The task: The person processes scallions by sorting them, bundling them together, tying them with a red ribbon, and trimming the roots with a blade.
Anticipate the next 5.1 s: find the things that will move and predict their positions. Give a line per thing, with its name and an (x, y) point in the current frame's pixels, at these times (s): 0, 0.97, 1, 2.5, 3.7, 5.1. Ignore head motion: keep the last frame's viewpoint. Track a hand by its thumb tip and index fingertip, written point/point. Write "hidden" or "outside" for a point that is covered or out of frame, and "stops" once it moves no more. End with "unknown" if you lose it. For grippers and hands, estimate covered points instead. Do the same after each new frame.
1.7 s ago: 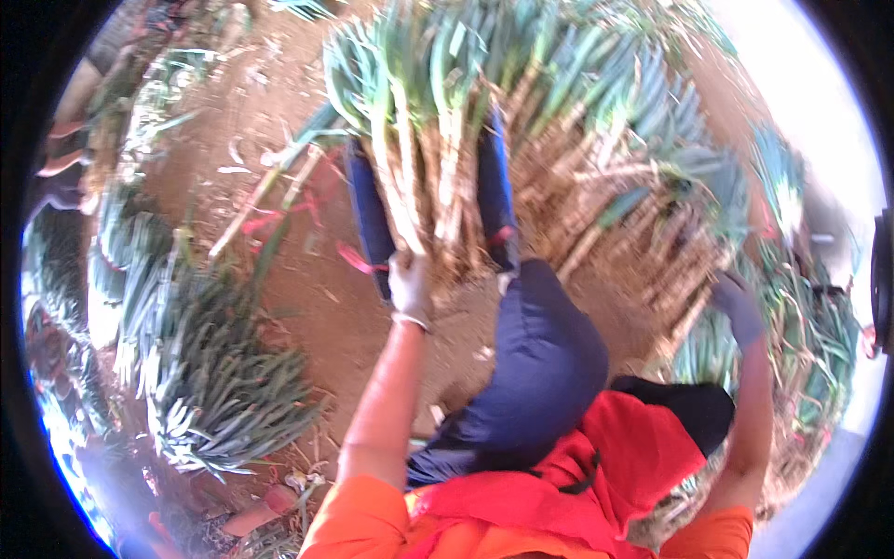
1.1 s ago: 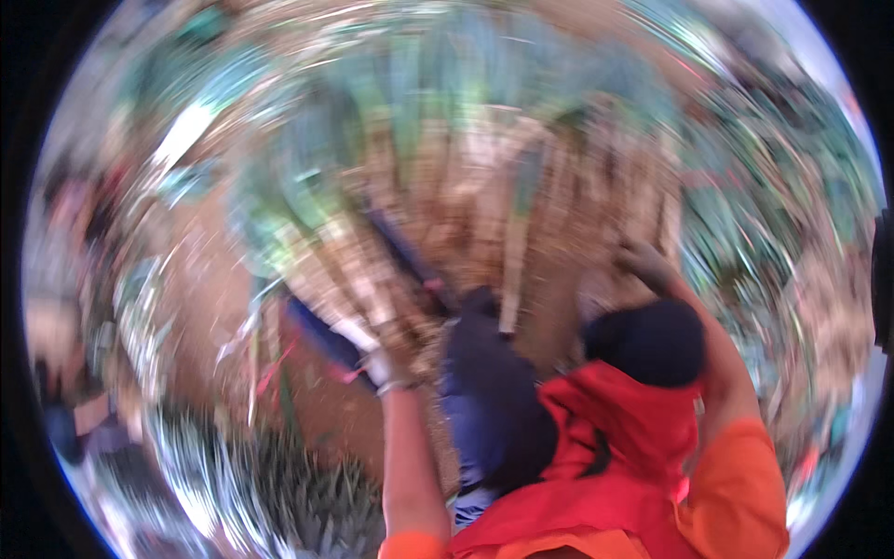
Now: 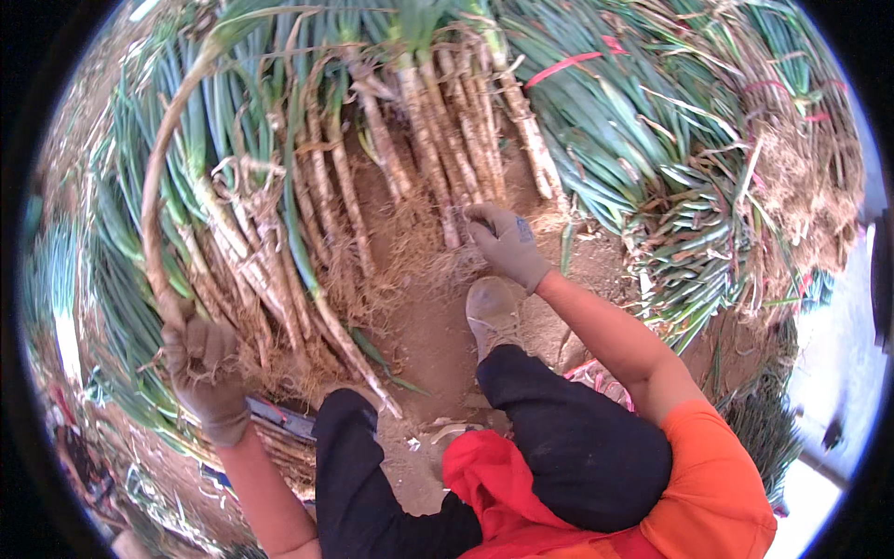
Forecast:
pair of long scallions: (161, 147) (449, 147) (444, 149) (215, 220) hidden hidden
few muddy scallions: hidden hidden hidden hidden (368, 159) (348, 135)
left hand: (173, 327)/(196, 296) (459, 294)/(450, 268) (459, 300)/(446, 272) (388, 199)/(377, 189) (356, 392)/(338, 354) (372, 195)/(375, 192)
right hand: (480, 222)/(481, 207) (442, 303)/(448, 263) (442, 299)/(447, 263) (494, 149)/(500, 129) (251, 253)/(268, 184) (408, 198)/(406, 196)

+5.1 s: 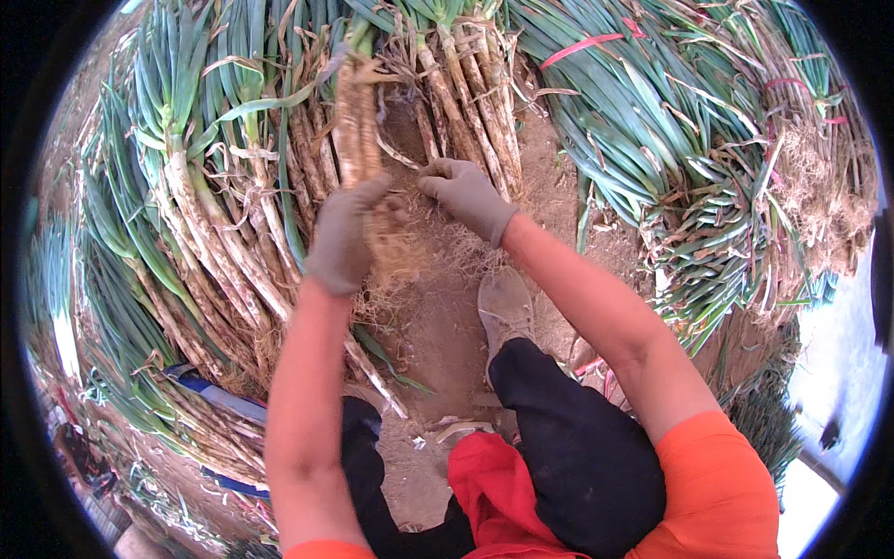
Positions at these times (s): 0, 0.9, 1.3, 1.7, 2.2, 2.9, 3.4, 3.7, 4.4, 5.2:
handful of scallions: hidden (350, 143) (378, 169) (428, 208) (402, 190) (368, 189) (351, 176) (317, 165) (328, 161) (309, 161)
left hand: (382, 182)/(384, 178) (319, 329)/(286, 285) (389, 301)/(390, 289) (403, 297)/(405, 284) (417, 287)/(431, 280) (376, 302)/(382, 301) (361, 296)/(380, 294) (340, 298)/(353, 302) (322, 298)/(345, 291) (306, 304)/(329, 293)
right hand: (420, 185)/(417, 183) (369, 230)/(367, 218) (382, 195)/(380, 183) (476, 174)/(496, 161) (413, 258)/(432, 246) (463, 194)/(473, 167) (399, 206)/(413, 181) (440, 160)/(451, 140) (484, 165)/(503, 148) (531, 125)/(521, 117)

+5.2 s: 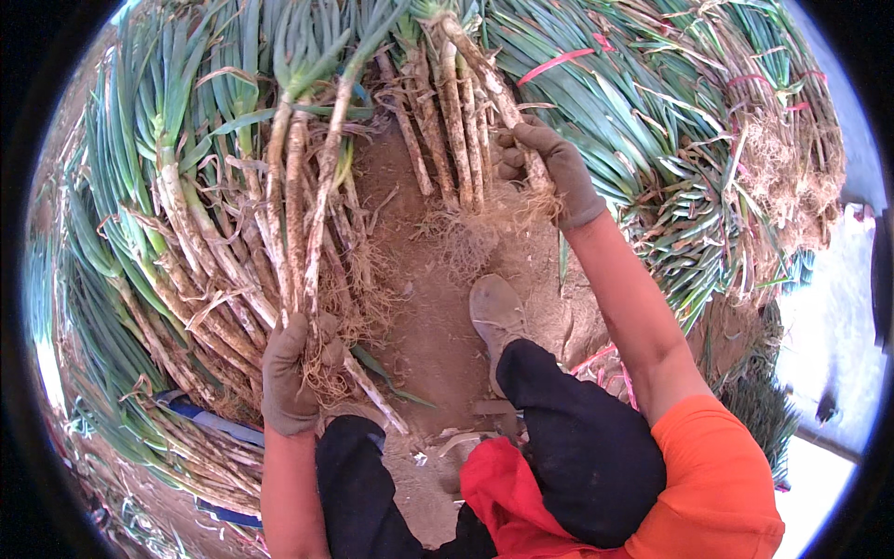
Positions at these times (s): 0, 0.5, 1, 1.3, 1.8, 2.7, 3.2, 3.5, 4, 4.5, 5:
handful of scallions: (300, 175) (336, 192) (322, 191) (317, 183) (285, 205) (311, 190) (333, 184) (330, 183) (311, 185) (316, 185) (300, 197)
small bunch of scallions: hidden hidden hidden hidden hidden hidden hidden hidden (464, 101) (464, 101) (492, 119)
left hand: (303, 319)/(323, 309) (375, 332)/(383, 327) (353, 336)/(361, 339) (359, 326)/(371, 315) (302, 338)/(339, 326) (300, 353)/(333, 317) (369, 332)/(389, 324) (343, 341)/(369, 323) (332, 355)/(354, 330) (320, 351)/(355, 316) (293, 354)/(332, 335)
right hand: (512, 134)/(501, 128) (419, 160)/(447, 127) (521, 139)/(518, 137) (336, 282)/(366, 198) (457, 168)/(474, 150) (437, 190)/(449, 167) (416, 284)/(427, 267) (408, 265)/(403, 251) (450, 190)/(457, 178) (438, 188)/(454, 165) (511, 175)/(513, 169)

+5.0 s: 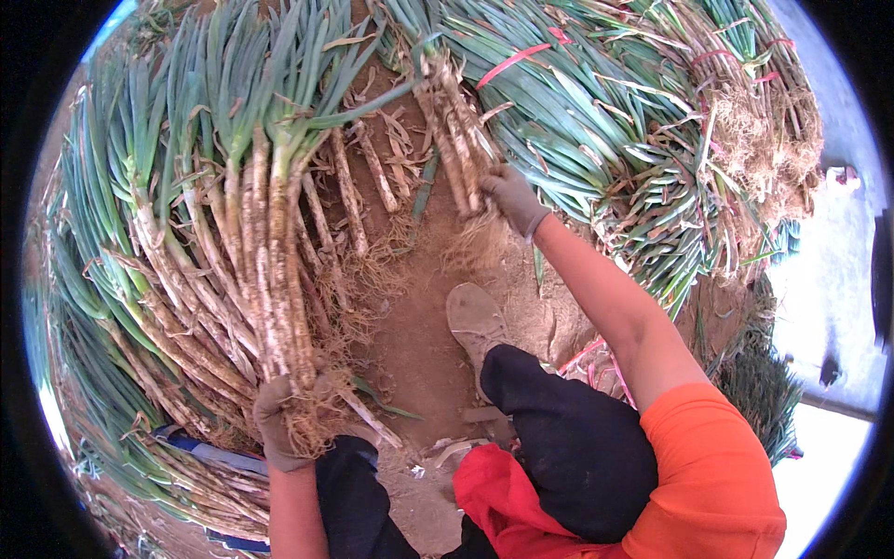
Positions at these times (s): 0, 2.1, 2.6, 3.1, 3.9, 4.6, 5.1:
handful of scallions: (271, 224) (244, 493) (228, 503) stops
small bunch of scallions: (454, 126) (433, 116) (433, 116) (492, 101) (442, 117) (412, 178) (193, 314)
left hand: (275, 380)/(311, 358) (332, 521)/(315, 513) (303, 388)/(289, 367) (362, 238)/(344, 230) (422, 242)/(394, 242) (482, 306)/(434, 273) (240, 369)/(212, 357)
right hand: (478, 180)/(480, 174) (494, 245)/(488, 240) (438, 200)/(462, 175) (511, 169)/(493, 175) (465, 223)/(451, 212) (438, 183)/(413, 191) (274, 286)/(259, 272)

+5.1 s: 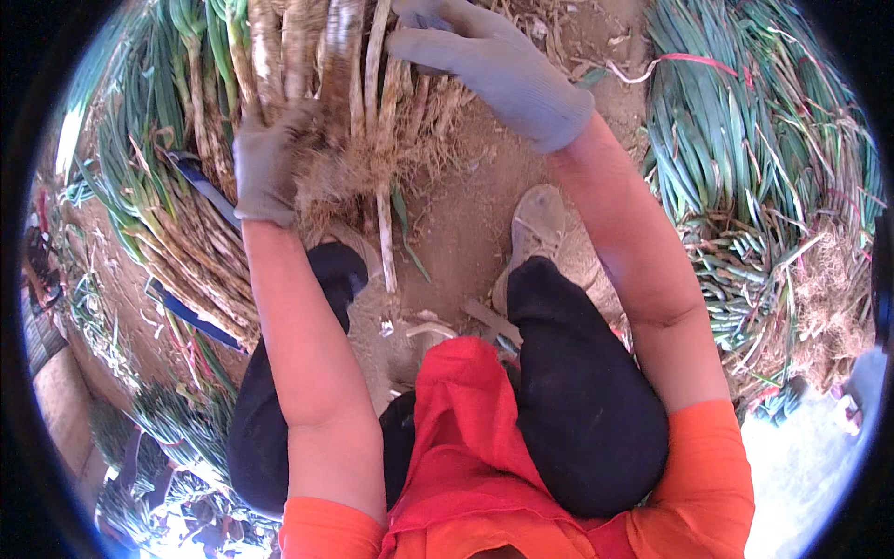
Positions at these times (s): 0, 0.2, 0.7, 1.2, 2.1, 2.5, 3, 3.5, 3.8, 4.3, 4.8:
large tied bundle of scallions: (719, 147) (719, 147) (719, 147) (719, 147) (719, 147) (714, 149) (666, 138) (611, 94) (590, 88) (592, 96) (632, 92)
long red ribbon: hidden hidden hidden hidden hidden hidden (651, 246) (585, 146) (589, 143) (585, 152) (637, 136)
red ribbon with a wide bow: (705, 61) (705, 61) (705, 61) (705, 61) (705, 61) (723, 67) outside outside hidden hidden hidden
small bunch of scallions: (300, 49) (289, 72) hidden hidden hidden hidden hidden hidden hidden hidden hidden
left hand: (314, 112)/(287, 95) (286, 161)/(271, 159) (389, 192)/(375, 213) (483, 225)/(491, 219) (672, 118)/(670, 108) (717, 83)/(708, 61) outside (549, 159)/(533, 136) (560, 163)/(522, 131) (569, 156)/(529, 140) (577, 140)/(576, 142)
right hand: (430, 42)/(415, 32) (492, 109)/(486, 106) (555, 236)/(552, 226) (617, 332)/(618, 321) (678, 336)/(677, 329) (660, 336)/(654, 328) (641, 328)/(626, 319) (540, 284)/(533, 287) (644, 240)/(627, 228) (635, 157)/(611, 147) (667, 168)/(674, 162)

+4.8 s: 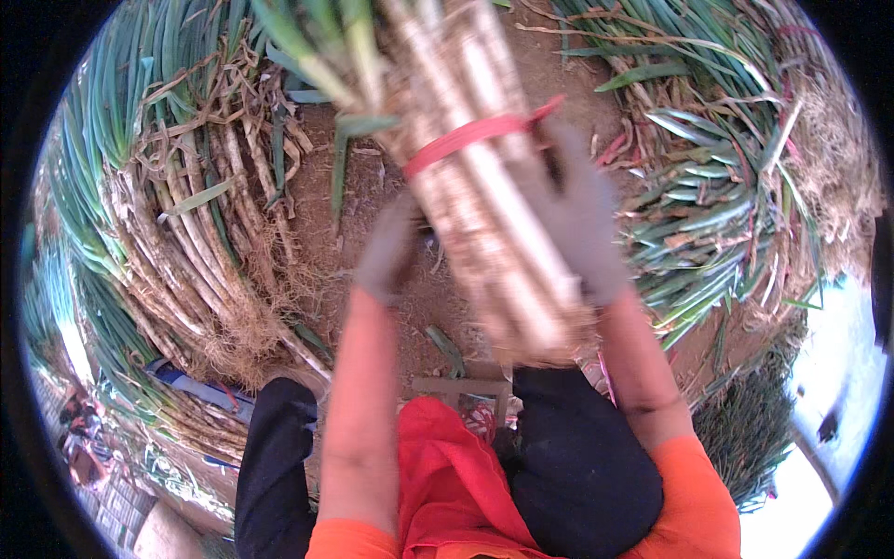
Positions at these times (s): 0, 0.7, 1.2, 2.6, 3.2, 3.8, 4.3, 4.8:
large tied bundle of scallions: (440, 84) (350, 140) (357, 135) (376, 81) stops
long red ribbon: (472, 134) (376, 224) (399, 226) (469, 222) (664, 360) (665, 331) hidden hidden
left hand: (410, 186)/(426, 177) (351, 266)/(312, 254) (412, 268)/(379, 256) (308, 331)/(316, 310) (441, 322)/(441, 297) (393, 334)/(387, 317) (427, 177)/(386, 135) (442, 186)/(399, 144)
right hand: (506, 167)/(532, 138) (434, 249)/(452, 220) (441, 263)/(444, 272) (484, 301)/(489, 285) (724, 398)/(719, 389) (728, 435)/(731, 433) (643, 186)/(640, 170) outside

